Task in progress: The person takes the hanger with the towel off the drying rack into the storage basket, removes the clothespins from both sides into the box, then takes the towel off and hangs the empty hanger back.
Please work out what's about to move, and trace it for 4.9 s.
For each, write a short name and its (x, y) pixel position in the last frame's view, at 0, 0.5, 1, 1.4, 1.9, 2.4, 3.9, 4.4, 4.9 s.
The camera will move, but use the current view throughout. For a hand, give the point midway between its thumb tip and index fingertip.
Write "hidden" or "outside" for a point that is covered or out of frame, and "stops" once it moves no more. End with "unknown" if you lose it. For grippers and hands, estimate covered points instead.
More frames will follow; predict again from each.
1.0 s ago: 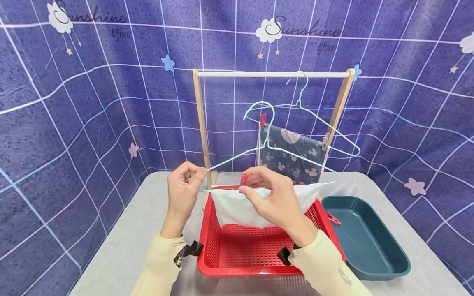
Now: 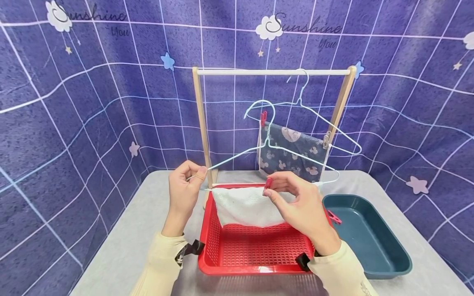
red clothespin: (268, 184) (283, 184) (308, 178) (331, 172) (353, 173) (355, 182) (348, 204) (342, 233) (342, 233)
right hand: (261, 187) (276, 187) (302, 181) (323, 175) (344, 174) (347, 181) (341, 206) (339, 205) (328, 192)

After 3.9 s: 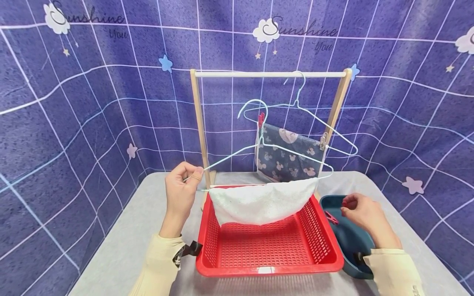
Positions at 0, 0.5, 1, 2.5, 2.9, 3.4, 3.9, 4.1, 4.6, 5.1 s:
red clothespin: (345, 204) (339, 233) (339, 233) (339, 233) (339, 233) hidden hidden hidden hidden hidden
right hand: (338, 207) (336, 205) (325, 193) (293, 190) (289, 191) (285, 193) (284, 200) (284, 201) (284, 203) (283, 208)

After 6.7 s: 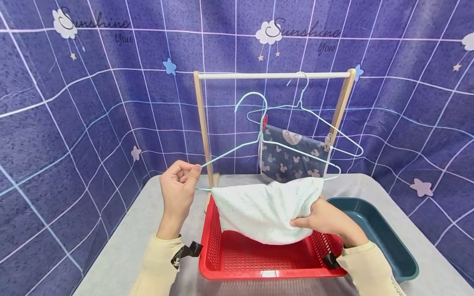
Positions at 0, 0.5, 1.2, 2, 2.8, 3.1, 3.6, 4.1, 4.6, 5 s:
right hand: (286, 217) (288, 214) (286, 203) (284, 200) (282, 204) (281, 206) (282, 208) stops

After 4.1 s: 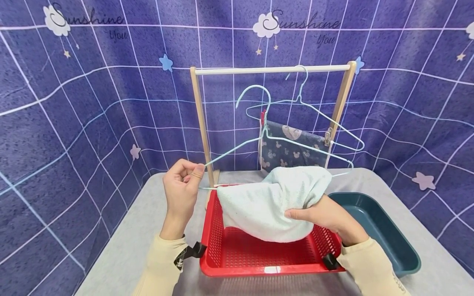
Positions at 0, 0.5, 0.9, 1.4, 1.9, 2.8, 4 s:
white towel: (273, 206) (272, 204) (271, 205) (270, 207) (270, 207) (270, 209) (266, 223)
right hand: (284, 207) (284, 207) (283, 207) (281, 206) (283, 203) (283, 194) (282, 198)

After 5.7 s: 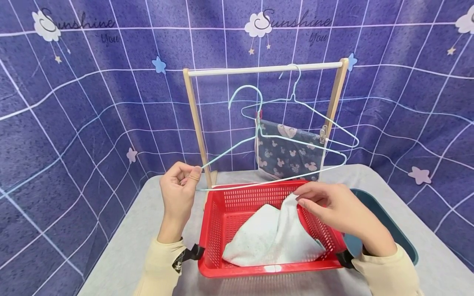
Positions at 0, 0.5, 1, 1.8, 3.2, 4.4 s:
light blue wire hanger: (258, 137) (260, 139) (264, 141) (268, 145) (272, 148) (281, 144)
left hand: (194, 171) (196, 171) (197, 172) (202, 173) (203, 174) (182, 154)
right hand: (292, 201) (327, 169) (335, 156) (323, 160) (327, 163) (337, 162)

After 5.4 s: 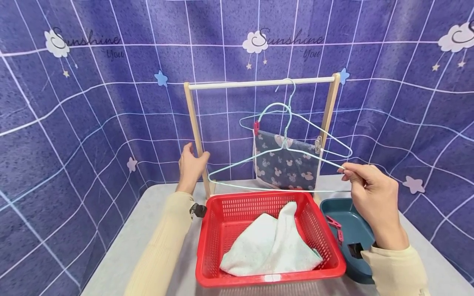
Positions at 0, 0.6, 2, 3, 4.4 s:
light blue wire hanger: (284, 150) (284, 150) (281, 130) (252, 94) (241, 118)
left hand: (194, 148) (197, 157) (200, 160) stops
right hand: (339, 167) (338, 168) (336, 154) (297, 109) (276, 133)

